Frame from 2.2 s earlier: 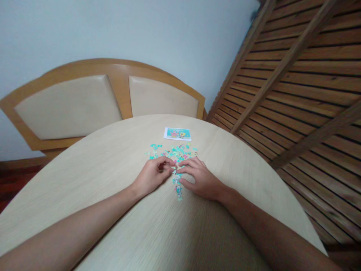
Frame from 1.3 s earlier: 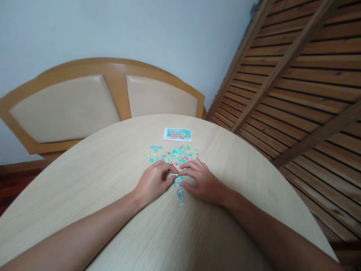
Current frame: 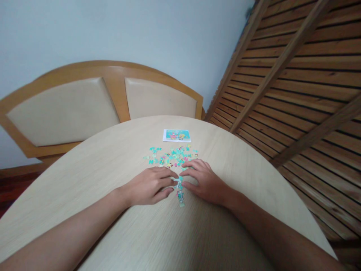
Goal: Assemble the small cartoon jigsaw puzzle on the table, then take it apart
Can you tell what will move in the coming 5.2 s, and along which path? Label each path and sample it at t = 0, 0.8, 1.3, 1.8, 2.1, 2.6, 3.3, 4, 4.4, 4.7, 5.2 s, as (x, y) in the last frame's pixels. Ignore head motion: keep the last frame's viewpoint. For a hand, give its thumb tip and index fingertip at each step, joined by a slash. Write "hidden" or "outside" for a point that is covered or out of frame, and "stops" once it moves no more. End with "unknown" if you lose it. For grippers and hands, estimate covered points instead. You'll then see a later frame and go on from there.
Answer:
partly assembled puzzle strip: (180, 196) (180, 196) (180, 196) (181, 198) (182, 205) stops
small teal puzzle piece: hidden hidden (200, 166) (200, 169) (201, 170) (201, 172) (183, 182) (183, 182) (182, 183) (182, 185) (182, 186)
left hand: (173, 190)/(180, 187) (173, 191)/(184, 189) (169, 178)/(178, 175) (176, 198)/(183, 198) (178, 205)/(183, 209) (175, 186)/(180, 189) stops
right hand: (181, 184)/(180, 178) (201, 159)/(197, 156) (202, 162)/(197, 161) (201, 170)/(200, 168) (203, 172)/(202, 170) (203, 175)/(201, 171) (185, 185)/(181, 182) (187, 186)/(182, 179) (186, 189)/(182, 182) (184, 193)/(182, 186) (184, 194)/(181, 191)

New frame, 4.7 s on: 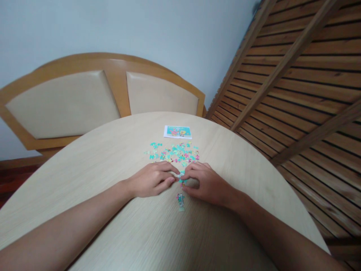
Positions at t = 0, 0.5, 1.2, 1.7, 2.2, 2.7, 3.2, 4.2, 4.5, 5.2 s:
partly assembled puzzle strip: (180, 200) (180, 200) (180, 200) (180, 200) (181, 200) (181, 195) stops
right hand: (184, 187)/(181, 181) (184, 189)/(180, 186) (183, 188)/(186, 188) (190, 185)/(189, 187) (183, 216)/(183, 194) (185, 208)/(183, 192) (184, 210)/(183, 192) (182, 207)/(180, 196) (183, 208)/(184, 198) (183, 206)/(181, 198)

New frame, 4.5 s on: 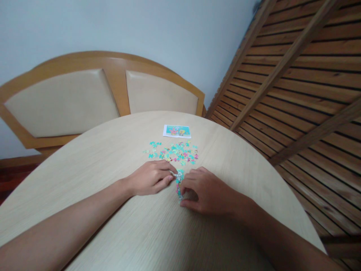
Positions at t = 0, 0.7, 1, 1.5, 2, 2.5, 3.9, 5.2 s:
left hand: (173, 177)/(176, 183) (173, 177)/(176, 183) (174, 178)/(176, 183) (177, 180)/(175, 182) (179, 180)/(177, 181) (179, 180)/(177, 180) (179, 188)/(181, 185) (166, 162)/(166, 165)
right hand: (182, 206)/(183, 196) (182, 204)/(180, 196) (182, 204)/(186, 200) (182, 204)/(185, 199) (183, 205)/(187, 200) (182, 203)/(185, 198) (188, 167)/(185, 163) (186, 170)/(184, 156)

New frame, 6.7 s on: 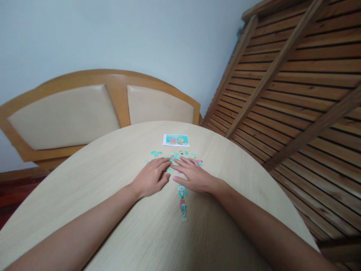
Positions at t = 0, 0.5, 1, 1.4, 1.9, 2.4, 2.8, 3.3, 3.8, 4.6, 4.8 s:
left hand: (169, 174)/(172, 163) (169, 175)/(172, 164) (167, 171)/(169, 163) (165, 169)/(166, 163) (170, 175)/(175, 167) (167, 172)/(169, 161) (164, 169)/(165, 163) (154, 163)/(155, 155) (149, 158)/(149, 155) (147, 166)/(149, 164) (147, 167)/(150, 166)
right hand: (173, 180)/(169, 165) (178, 170)/(176, 159) (178, 167)/(176, 159) (175, 168)/(173, 160) (173, 167)/(170, 159) (182, 164)/(177, 156) (172, 164)/(166, 157) (178, 173)/(173, 166) (193, 177)/(187, 171) (193, 176)/(189, 164) (194, 176)/(189, 165)

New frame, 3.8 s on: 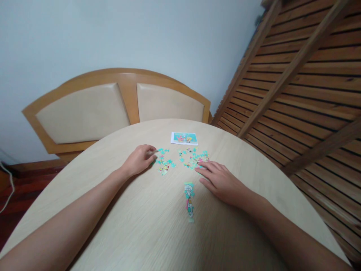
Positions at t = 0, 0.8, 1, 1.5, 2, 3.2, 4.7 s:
pale turquoise puzzle piece: (155, 155) (154, 161) (154, 162) (153, 164) hidden hidden hidden
teal and brown puzzle piece: hidden hidden hidden hidden hidden (204, 170) (194, 187)
left hand: (156, 156)/(155, 152) (153, 163)/(156, 162) (154, 164)/(156, 163) (151, 166)/(152, 167) (164, 164)/(161, 150) (173, 172)/(175, 168) (186, 200)/(188, 199)
right hand: (201, 178)/(194, 170) (201, 176)/(197, 164) (201, 177)/(197, 164) (200, 177)/(197, 165) (200, 176)/(202, 157) (205, 173)/(199, 165) (197, 186)/(193, 186)

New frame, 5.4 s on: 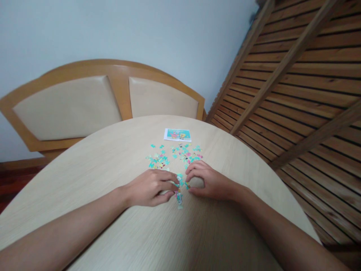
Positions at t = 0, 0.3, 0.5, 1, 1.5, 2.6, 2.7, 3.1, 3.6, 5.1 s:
teal and brown puzzle piece: (187, 187) (188, 188) (187, 188) (183, 195) (183, 196) stops
left hand: (173, 192)/(181, 194) (172, 195)/(181, 196) (172, 195)/(181, 196) (172, 195)/(182, 195) (172, 195)/(180, 195) (174, 199)/(185, 198) (173, 201)/(185, 200) (173, 204)/(184, 203) (174, 204)/(185, 204) (162, 167)/(164, 160)
right hand: (189, 191)/(187, 185) (189, 194)/(186, 183) (188, 195)/(187, 185) (184, 205)/(183, 193) (183, 205)/(181, 192) (202, 160)/(196, 156) (199, 162)/(194, 157) (194, 168)/(189, 164) (194, 167)/(189, 159) (184, 199)/(179, 189)

